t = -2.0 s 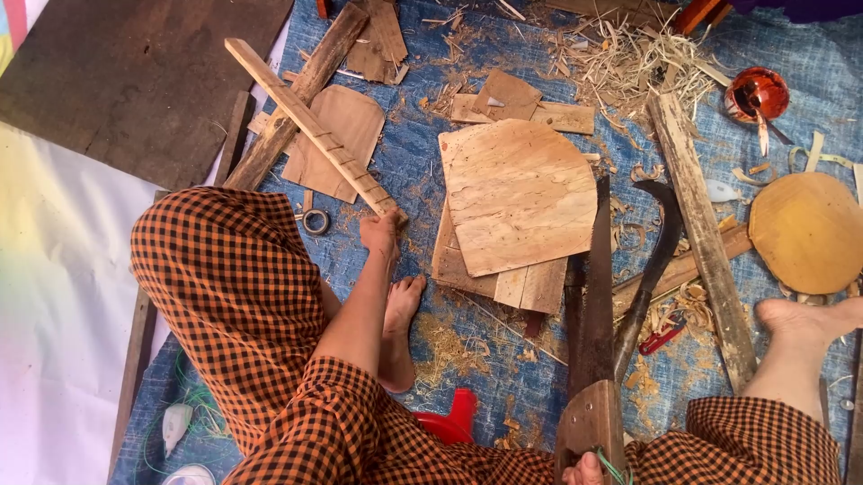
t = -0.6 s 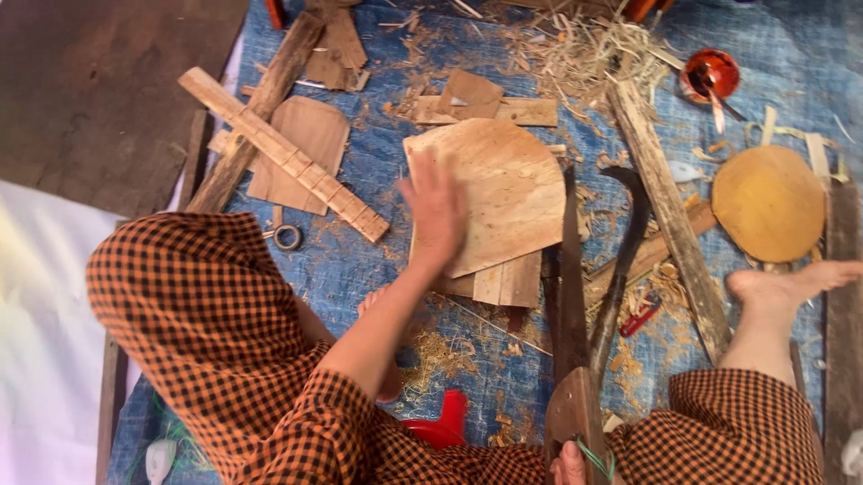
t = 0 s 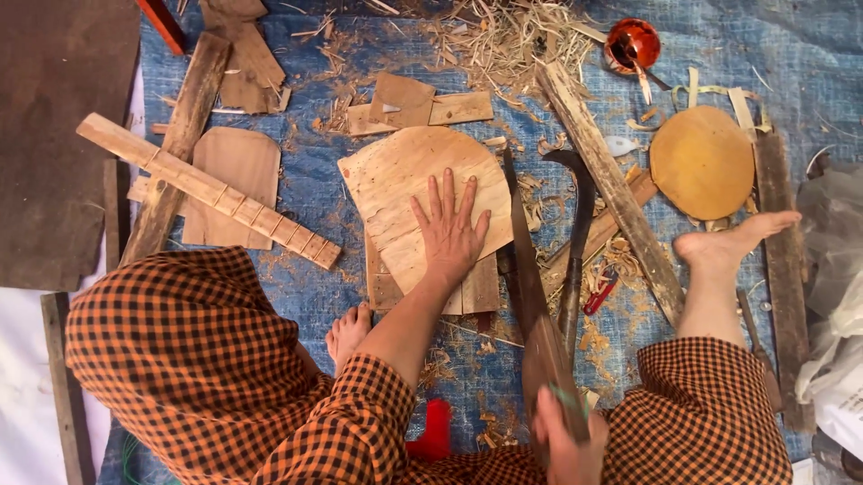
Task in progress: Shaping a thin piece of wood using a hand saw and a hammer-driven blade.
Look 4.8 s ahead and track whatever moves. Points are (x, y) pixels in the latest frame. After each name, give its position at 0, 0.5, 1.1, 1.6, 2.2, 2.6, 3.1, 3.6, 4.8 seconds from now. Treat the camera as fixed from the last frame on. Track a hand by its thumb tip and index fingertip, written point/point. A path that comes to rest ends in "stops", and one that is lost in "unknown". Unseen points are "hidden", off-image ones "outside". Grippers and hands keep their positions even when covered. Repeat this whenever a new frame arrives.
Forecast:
thin arch-shaped light wood board: (426, 202) (419, 197) (425, 192) (422, 201) (424, 203) (427, 196) (425, 195) (421, 179) (410, 198)
hand saw with wooden handle: (535, 307) (546, 317) (537, 339) (535, 339) (540, 345) (542, 337) (535, 327) (531, 307) (530, 298)
left hand: (488, 213)/(471, 176) (495, 204)/(474, 167) (435, 212)/(413, 180) (383, 215)/(365, 227) (379, 216)/(384, 237) (381, 210)/(379, 234) (371, 212)/(375, 232) (370, 199)/(370, 209) (478, 196)/(459, 161)
right hand: (802, 232)/(759, 225) (817, 225)/(757, 220) (859, 216)/(781, 219) (862, 243)/(807, 239) outside/(835, 259) outside/(839, 252) outside/(845, 267) (857, 233)/(811, 236) (807, 214)/(766, 177)

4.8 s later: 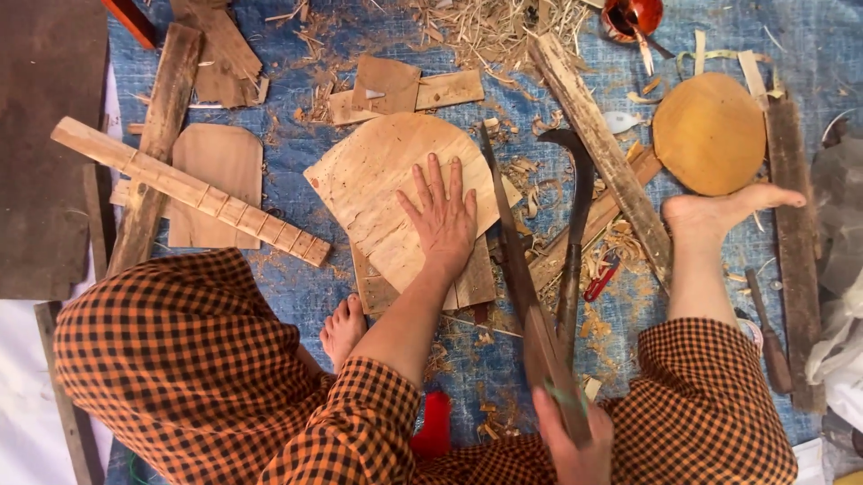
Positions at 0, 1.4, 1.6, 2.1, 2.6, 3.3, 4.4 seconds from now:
hand saw with wooden handle: (526, 294) (536, 318) (529, 259) (521, 242) (527, 274) (525, 243) (540, 336)
left hand: (473, 193)/(454, 158) (478, 199)/(467, 165) (480, 201)/(470, 165) stops
right hand: (800, 212)/(759, 171) (551, 406)/(548, 407) (539, 336)/(538, 355) (528, 300)/(526, 327) (538, 360)/(534, 379) (535, 312)/(537, 313) (557, 383)/(553, 391)

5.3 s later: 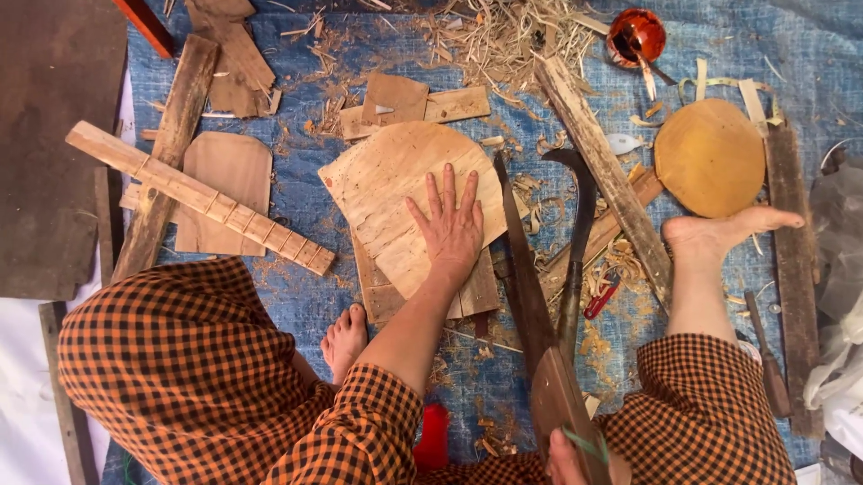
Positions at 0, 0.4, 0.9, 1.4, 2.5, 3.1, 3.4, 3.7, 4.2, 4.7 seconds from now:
hand saw with wooden handle: (538, 334) (535, 329) (543, 345) (543, 320) (535, 255) (548, 356) (539, 356) (537, 355) (551, 362) (544, 330)
right hand: (783, 231)/(712, 240) (545, 417)/(545, 419) (799, 232)/(761, 206) (800, 228)/(747, 200) (804, 224)/(756, 185) (826, 227)/(774, 187) (827, 225)/(767, 188) (822, 223)/(763, 180) (813, 223)/(757, 188) (808, 223)/(752, 187)

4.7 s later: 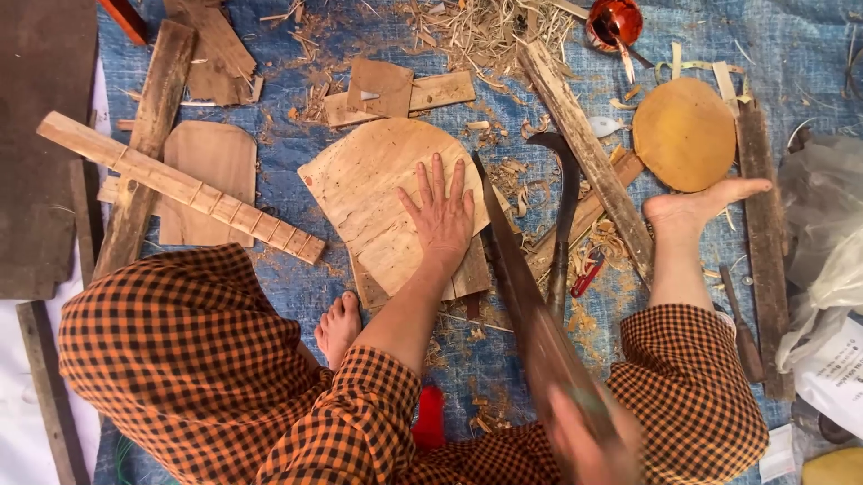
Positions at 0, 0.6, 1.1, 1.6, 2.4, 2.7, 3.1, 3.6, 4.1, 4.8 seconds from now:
hand saw with wooden handle: (529, 310) (520, 261) (534, 328) (546, 346) (530, 324) (508, 244) (513, 255) (514, 264) (517, 306) (515, 259)
right hand: (770, 193)/(718, 163) (547, 345)/(545, 340) (770, 191)/(719, 165) (769, 189)/(716, 159) (771, 188)/(719, 163) (772, 191)/(718, 163) (767, 190)/(717, 160) (773, 184)/(719, 158) stops

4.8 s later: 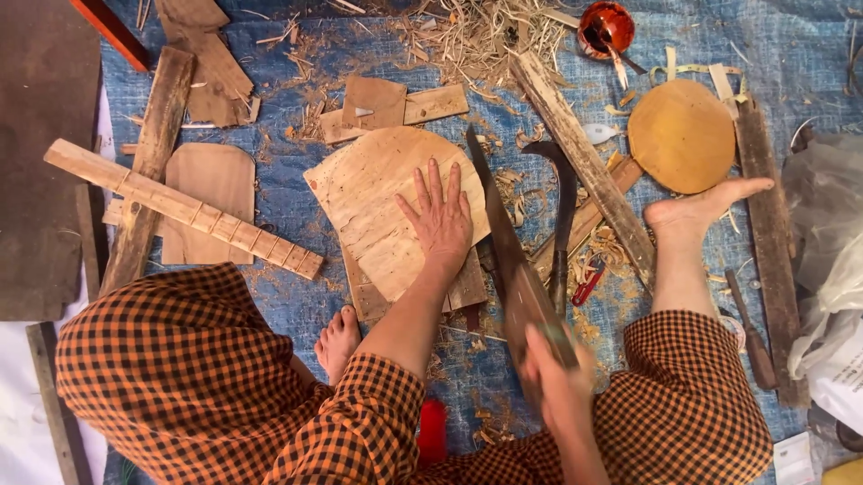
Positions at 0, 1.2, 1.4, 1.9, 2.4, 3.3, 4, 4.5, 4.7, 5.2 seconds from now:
hand saw with wooden handle: (512, 265) (518, 305) (513, 272) (523, 332) (534, 345) (533, 335) (511, 263) (524, 320) (533, 296) (515, 261)
right hand: (770, 189)/(720, 161) (768, 187)/(704, 172) (530, 366)/(532, 362) (603, 337)/(594, 305) (765, 182)/(720, 159) (764, 181)/(716, 160) (770, 184)/(718, 161) (766, 185)/(717, 155) (760, 187)/(712, 167) (763, 184)/(714, 158)

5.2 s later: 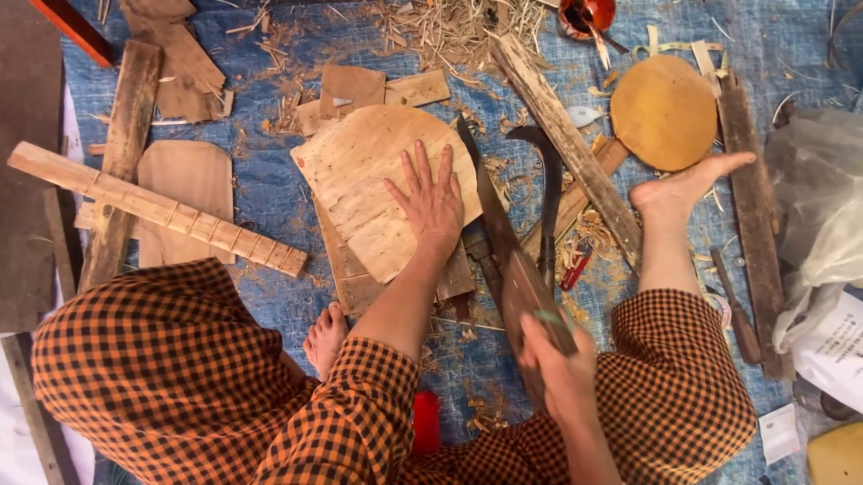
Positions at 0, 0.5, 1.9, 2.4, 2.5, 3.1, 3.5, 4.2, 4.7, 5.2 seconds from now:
thin arch-shaped light wood board: (387, 185) (391, 186) (388, 189) (411, 187) (413, 186) (392, 179) (393, 177) (388, 178) (388, 185) (380, 188)
hand saw with wooden handle: (508, 252) (516, 262) (524, 310) (531, 311) (529, 300) (507, 266) (507, 260) (504, 258) (539, 251) (523, 282)
left hand: (455, 179)/(446, 146) (455, 179)/(446, 146) (452, 180)/(444, 148) (458, 182)/(448, 151) (458, 181)/(449, 149) (340, 197)/(306, 187) (331, 206)/(325, 203) (328, 214)/(332, 219) (325, 216)/(321, 222) (441, 183)/(416, 148)
right hand: (757, 165)/(708, 140) (758, 167)/(711, 142) (755, 166)/(703, 137) (750, 162)/(702, 135) (752, 164)/(703, 135) (771, 162)/(719, 139) (782, 172)/(726, 141) (784, 167)/(728, 135) (784, 167)/(728, 133) (770, 162)/(717, 135)

